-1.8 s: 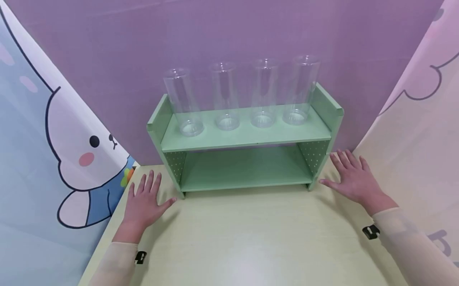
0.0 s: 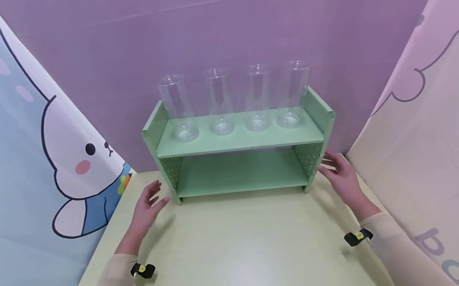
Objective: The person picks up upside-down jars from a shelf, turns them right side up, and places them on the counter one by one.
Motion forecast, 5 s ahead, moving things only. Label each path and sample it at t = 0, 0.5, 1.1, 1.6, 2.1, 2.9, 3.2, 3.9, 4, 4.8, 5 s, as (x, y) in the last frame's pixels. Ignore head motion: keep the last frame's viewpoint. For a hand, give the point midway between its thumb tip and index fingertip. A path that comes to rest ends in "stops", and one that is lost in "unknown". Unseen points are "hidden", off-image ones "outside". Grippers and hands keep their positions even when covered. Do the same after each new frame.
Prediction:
clear plastic jar: (179, 108) (179, 108) (179, 108) (179, 108) (179, 108) (179, 108) (179, 108) (179, 109) (179, 109) (189, 120) (196, 129)
left hand: (161, 188) (158, 187) (154, 186) (166, 176) (175, 145) (173, 113) (175, 110) (175, 110) (176, 110) (187, 124) (193, 133)

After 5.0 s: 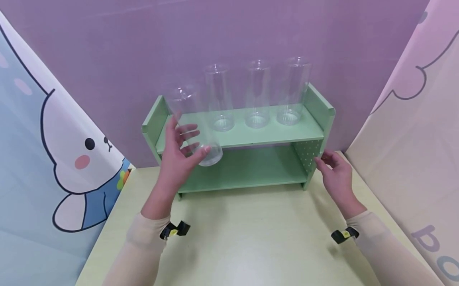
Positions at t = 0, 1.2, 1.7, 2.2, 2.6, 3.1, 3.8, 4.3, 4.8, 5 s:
clear plastic jar: (196, 126) (237, 172) (244, 182) (244, 186) (245, 187) (247, 189) (249, 192) (252, 195) (253, 194) (255, 191)
left hand: (193, 129) (234, 178) (239, 186) (240, 189) (241, 191) (243, 194) (246, 196) (250, 198) stops
right hand: (316, 156) (317, 156) (316, 156) (319, 155) (316, 161) (281, 167) (255, 176) (250, 180) (252, 179) (255, 174)

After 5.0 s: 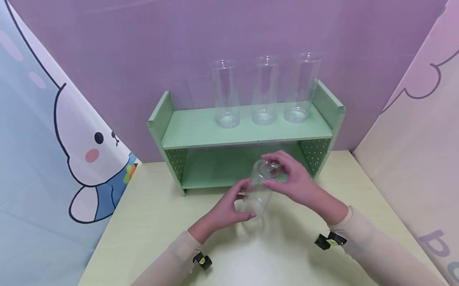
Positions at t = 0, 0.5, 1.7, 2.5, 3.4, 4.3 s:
clear plastic jar: (260, 189) (264, 185) (256, 182) (251, 189) (237, 197) (202, 193)
left hand: (254, 197) (251, 198) (228, 181) (233, 176) (237, 182) (202, 179)
right hand: (261, 172) (268, 164) (276, 185) (263, 201) (258, 205) (263, 202)

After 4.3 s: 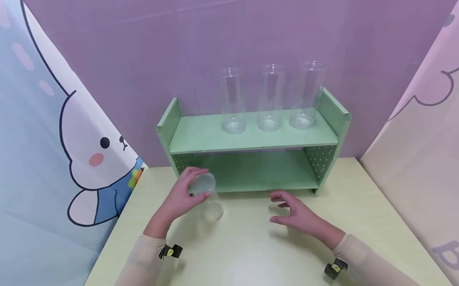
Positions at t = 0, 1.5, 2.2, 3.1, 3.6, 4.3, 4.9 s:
left hand: (208, 183) (199, 184) (200, 183) (194, 177) (192, 177) (194, 173) (214, 122)
right hand: (268, 208) (270, 209) (276, 202) (338, 159) (334, 150) stops

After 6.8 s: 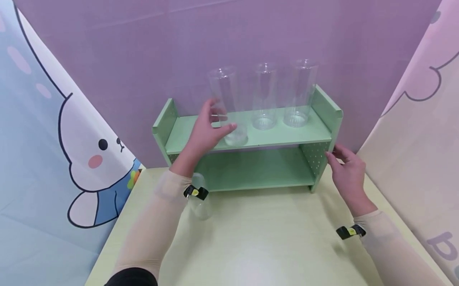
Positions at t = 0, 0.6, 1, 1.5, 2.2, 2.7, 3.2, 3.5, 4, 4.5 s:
clear plastic jar: (229, 106) (235, 128) (244, 149) (249, 170) (252, 186) (251, 187) (253, 188) (253, 189) (255, 192) (257, 193)
left hand: (227, 111) (234, 136) (240, 158) (247, 179) (249, 194) (248, 195) (249, 196) (249, 196) (253, 197) (255, 198)
right hand: (327, 148) (327, 148) (327, 148) (327, 149) (327, 149) (331, 151) (305, 160) (282, 169) (257, 176) (252, 179)

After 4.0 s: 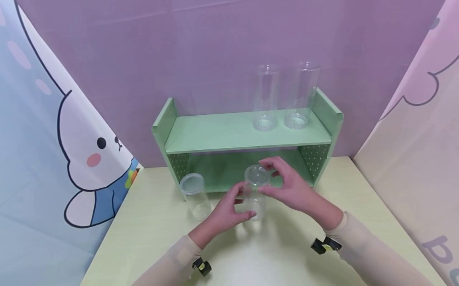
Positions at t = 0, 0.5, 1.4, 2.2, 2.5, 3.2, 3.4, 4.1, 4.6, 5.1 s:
clear plastic jar: (255, 193) (257, 194) (264, 186) (270, 184) (270, 186) (262, 194) (260, 195) (255, 199) (255, 201) (256, 205)
left hand: (252, 198) (254, 199) (254, 202) (244, 194) (240, 187) (243, 182) (244, 181) (249, 182) (251, 183) (255, 187)
right hand: (257, 177) (253, 180) (263, 168) (290, 174) (289, 184) (275, 204) (272, 207) (264, 213) (261, 207) (256, 201)

